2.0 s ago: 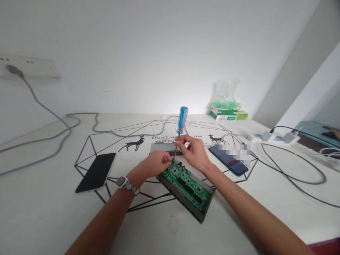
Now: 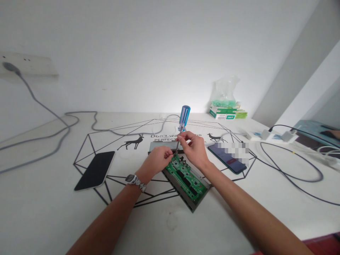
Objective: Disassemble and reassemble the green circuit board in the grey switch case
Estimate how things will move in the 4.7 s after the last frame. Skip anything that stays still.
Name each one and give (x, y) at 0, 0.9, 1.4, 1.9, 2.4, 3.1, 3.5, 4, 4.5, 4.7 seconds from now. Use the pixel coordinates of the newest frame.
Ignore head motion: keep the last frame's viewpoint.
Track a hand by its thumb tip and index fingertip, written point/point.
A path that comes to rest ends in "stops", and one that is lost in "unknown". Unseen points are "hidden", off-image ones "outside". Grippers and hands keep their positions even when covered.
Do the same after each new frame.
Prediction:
left hand: (172, 157)/(173, 159) (179, 152)/(177, 150) (175, 154)/(176, 157) (176, 157)/(178, 158) (181, 153)/(182, 151) (182, 153)/(182, 155) stops

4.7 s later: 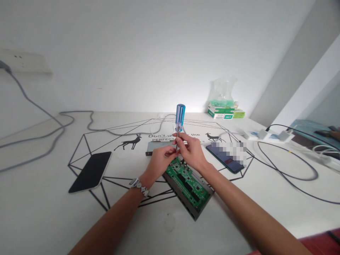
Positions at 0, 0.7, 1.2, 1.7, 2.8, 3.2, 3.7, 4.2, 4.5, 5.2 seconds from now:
blue-handled screwdriver: (179, 126) (178, 126) (179, 125) (181, 125) (203, 139) (206, 143) (209, 143) (209, 145) (213, 144) (208, 144)
left hand: (181, 153)/(180, 156) (180, 154)/(178, 155) (179, 152)/(178, 155) (176, 154)/(179, 152) (167, 169)/(167, 166) (169, 165)/(169, 168) (171, 162)/(171, 162) (171, 159)/(171, 162) (159, 155)/(160, 157) (153, 160)/(156, 162)
right hand: (177, 139)/(171, 138) (176, 139)/(174, 142) (176, 141)/(178, 143) (179, 142)/(176, 142) (187, 149)/(192, 148) (187, 150)/(195, 150) (189, 149)/(197, 149) (189, 150)/(197, 148) (193, 147)/(201, 147) (189, 150)/(196, 148)

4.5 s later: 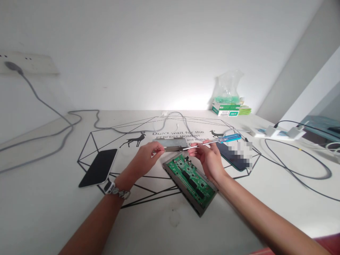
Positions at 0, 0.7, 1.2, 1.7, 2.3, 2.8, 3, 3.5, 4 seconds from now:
blue-handled screwdriver: (218, 141) (212, 141) (211, 140) (214, 139) (223, 133) (237, 131) (230, 130) (216, 129) (174, 118)
grey switch case with green circuit board: (191, 182) (191, 182) (191, 182) (191, 183) (182, 181) (178, 178) (177, 180) (183, 182) (184, 183)
left hand: (164, 151)/(164, 153) (157, 157)/(160, 158) (161, 155)/(161, 158) (182, 192)/(174, 175) (194, 174)/(191, 179) (190, 154)/(189, 155) (187, 153)/(186, 155) (176, 151)/(176, 156) (170, 151)/(170, 157)
right hand: (197, 144)/(205, 143) (194, 147)/(200, 145) (193, 147)/(200, 145) (197, 144)/(203, 143) (200, 139)/(207, 138) (209, 135)/(216, 135) (204, 136)/(210, 137) (196, 140)/(198, 139) (167, 132)/(167, 132)

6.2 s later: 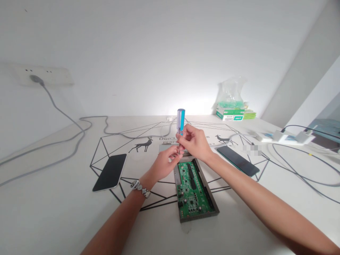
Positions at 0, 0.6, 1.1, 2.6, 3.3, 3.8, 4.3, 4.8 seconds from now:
right hand: (176, 137)/(183, 139) (179, 137)/(174, 139) (179, 134)/(181, 139) (181, 145)/(181, 145) (176, 146)/(178, 149) (181, 145)/(181, 145) (176, 145)/(178, 145) (179, 148)/(178, 146)

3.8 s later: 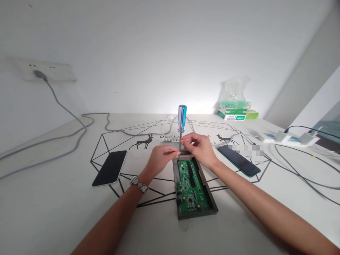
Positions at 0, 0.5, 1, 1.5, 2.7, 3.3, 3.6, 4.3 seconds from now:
blue-handled screwdriver: (181, 128) (182, 129) (184, 128) (184, 125) (223, 146) (220, 148) (224, 148) (225, 150)
left hand: (180, 153)/(180, 153) (185, 154)/(185, 156) (178, 151)/(178, 152) (176, 152)/(175, 156) (184, 171)/(181, 172) (184, 164)/(183, 168) (184, 161)/(184, 165) (183, 159)/(183, 161)
right hand: (182, 142)/(181, 141) (177, 141)/(179, 142) (180, 144)/(178, 143) (180, 150)/(177, 146) (200, 156)/(204, 156) (198, 155)/(202, 155) (198, 154)/(200, 155) (200, 153)/(202, 154)

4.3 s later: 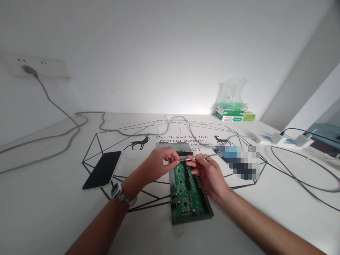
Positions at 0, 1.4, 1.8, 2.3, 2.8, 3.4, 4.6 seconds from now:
blue-handled screwdriver: (222, 153) (222, 155) (221, 155) (221, 155) (221, 153) (220, 152) (214, 129)
left hand: (178, 162)/(178, 164) (164, 156)/(163, 158) (162, 161)/(163, 164) (160, 161)/(162, 161) (160, 164)/(165, 160) (166, 157)/(169, 157) (182, 158)/(185, 163)
right hand: (196, 156)/(198, 157) (198, 153)/(199, 156) (196, 154)/(197, 158) (196, 154)/(196, 158) (196, 154)/(196, 158) (198, 155)/(200, 157) (194, 151)/(193, 144)

